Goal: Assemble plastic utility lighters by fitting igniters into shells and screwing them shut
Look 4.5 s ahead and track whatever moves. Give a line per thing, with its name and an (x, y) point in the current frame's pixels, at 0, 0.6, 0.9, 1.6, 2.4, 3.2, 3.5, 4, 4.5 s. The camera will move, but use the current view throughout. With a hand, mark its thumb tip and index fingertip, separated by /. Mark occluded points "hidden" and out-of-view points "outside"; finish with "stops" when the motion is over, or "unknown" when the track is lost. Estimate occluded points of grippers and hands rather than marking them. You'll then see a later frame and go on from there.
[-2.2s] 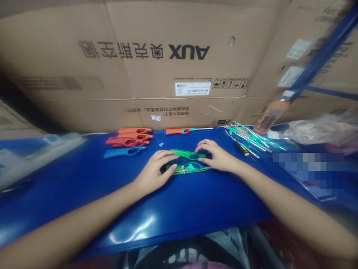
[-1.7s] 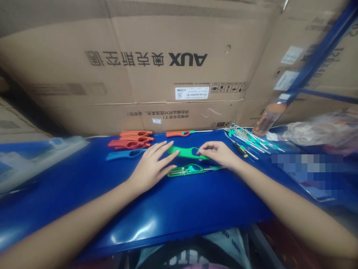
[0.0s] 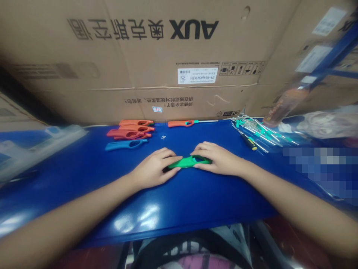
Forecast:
green lighter body with igniter: (185, 166) (186, 165) (186, 165) (187, 165) (188, 165) (193, 159) (191, 159) (190, 161) (189, 164)
green lighter shell cover: (185, 162) (186, 162) (186, 162) (187, 162) (188, 162) (193, 155) (191, 155) (190, 159) (189, 162)
left hand: (179, 168)/(185, 159) (179, 169)/(185, 160) (179, 169)/(185, 159) (180, 169)/(184, 160) (179, 169)/(183, 160) (178, 161)/(183, 155) (176, 159)/(181, 157) (180, 164)/(182, 162) (183, 166)/(186, 163)
right hand: (195, 167)/(190, 158) (195, 166)/(189, 159) (195, 166)/(189, 158) (194, 165)/(189, 158) (205, 162)/(207, 161) (205, 161)/(207, 159) (205, 161)/(206, 160) (205, 165)/(209, 166) (200, 161)/(201, 163)

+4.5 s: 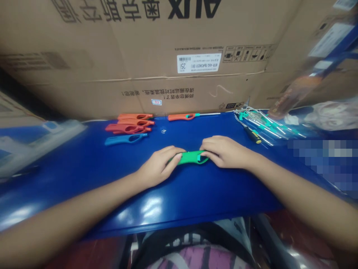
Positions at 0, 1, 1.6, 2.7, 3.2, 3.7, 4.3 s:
green lighter body with igniter: (189, 158) (190, 153) (188, 145) (192, 152) stops
green lighter shell cover: (189, 156) (190, 152) (188, 143) (192, 149) (193, 151) stops
black and yellow screwdriver: (253, 134) (253, 134) (253, 134) (253, 134) (251, 129) (249, 124) (212, 122)
left hand: (183, 160)/(186, 157) (182, 158)/(187, 152) (175, 149)/(180, 143) (180, 155)/(187, 149) (180, 158)/(182, 147) (182, 162)/(184, 152) (165, 136)/(165, 126)
right hand: (200, 155)/(201, 157) (203, 163)/(199, 149) (210, 144)/(205, 142) (207, 151)/(210, 152) (236, 127)/(245, 125) (244, 130)/(250, 128) (211, 124)/(214, 124)

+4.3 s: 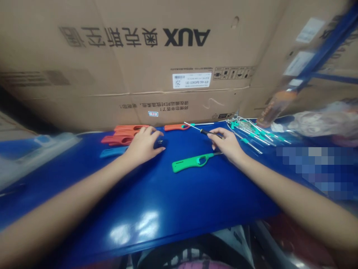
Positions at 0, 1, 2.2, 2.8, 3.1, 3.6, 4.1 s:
black and yellow screwdriver: (207, 133) (224, 125) (221, 126) (212, 131) (210, 137) (207, 139) (206, 139)
small silver screw: hidden hidden (160, 142) (173, 148) (179, 155) (181, 157) (182, 160)
left hand: (163, 146)/(163, 136) (160, 146)/(161, 142) (157, 145)/(157, 144) (175, 145)/(172, 143) (178, 154)/(176, 147) (182, 160)/(179, 153) (183, 162)/(181, 155)
right hand: (206, 134)/(209, 134) (224, 123)/(229, 127) (221, 125)/(225, 128) (213, 132)/(212, 128) (212, 130)/(211, 128) (210, 132)/(210, 131) (206, 136)/(209, 129)

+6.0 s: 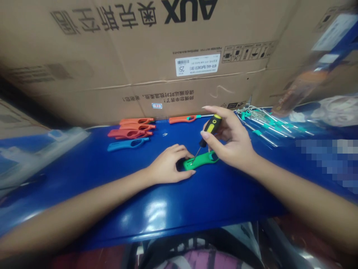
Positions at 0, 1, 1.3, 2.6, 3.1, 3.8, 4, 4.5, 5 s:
green lighter body with igniter: (201, 160) (209, 166) (209, 166) (210, 165) (211, 166) (210, 165) (210, 165) (208, 166) (207, 164)
green lighter shell cover: (201, 159) (209, 165) (209, 165) (210, 164) (211, 165) (210, 164) (210, 164) (208, 165) (207, 163)
black and yellow screwdriver: (209, 132) (211, 138) (210, 138) (207, 137) (211, 141) (209, 141) (208, 144) (211, 149) (208, 146)
left hand: (195, 173)/(194, 162) (206, 177)/(202, 165) (206, 176)/(203, 165) (206, 177)/(203, 166) (205, 176)/(202, 166) (205, 176)/(195, 169) (205, 177)/(196, 169) (205, 177)/(198, 169) (207, 178)/(195, 172)
right hand: (202, 135)/(204, 109) (202, 146)/(199, 119) (203, 149)/(198, 117) (211, 135)/(198, 126) (208, 140)/(204, 127) (208, 143)/(198, 124) (213, 144)/(197, 127) (209, 150)/(200, 137) (212, 145)/(196, 131)

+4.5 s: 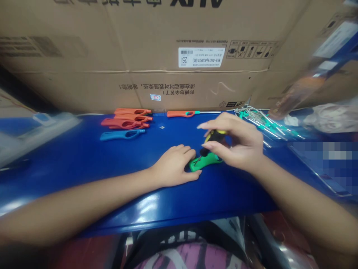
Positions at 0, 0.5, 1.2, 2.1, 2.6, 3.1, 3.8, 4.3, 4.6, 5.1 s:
black and yellow screwdriver: (210, 142) (207, 139) (206, 139) (212, 140) (205, 137) (210, 139) (214, 145) (204, 138) (203, 139) (210, 141)
right hand: (208, 143)/(199, 129) (211, 138)/(196, 123) (209, 137)/(190, 126) (202, 145)/(201, 131) (210, 137)/(192, 122) (206, 140)/(201, 129) (204, 146)/(203, 136) (215, 135)/(191, 123) (207, 140)/(193, 127) (204, 144)/(201, 133)

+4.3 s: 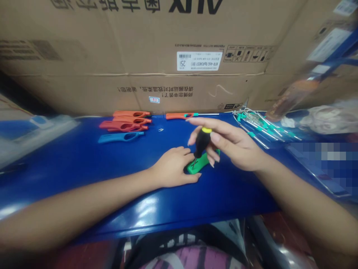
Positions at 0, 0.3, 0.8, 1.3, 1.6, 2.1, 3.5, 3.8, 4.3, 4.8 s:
black and yellow screwdriver: (202, 141) (202, 142) (209, 144) (203, 147) (205, 151) (205, 149) (205, 147) (203, 153) (212, 150) (208, 150)
right hand: (214, 138)/(190, 127) (206, 143)/(192, 130) (203, 147)/(199, 136) (209, 149)/(188, 137) (208, 151)/(192, 141) (210, 145)/(194, 135) (208, 148)/(199, 142) (206, 153)/(194, 156) (201, 153)/(198, 145) (208, 149)/(187, 139)

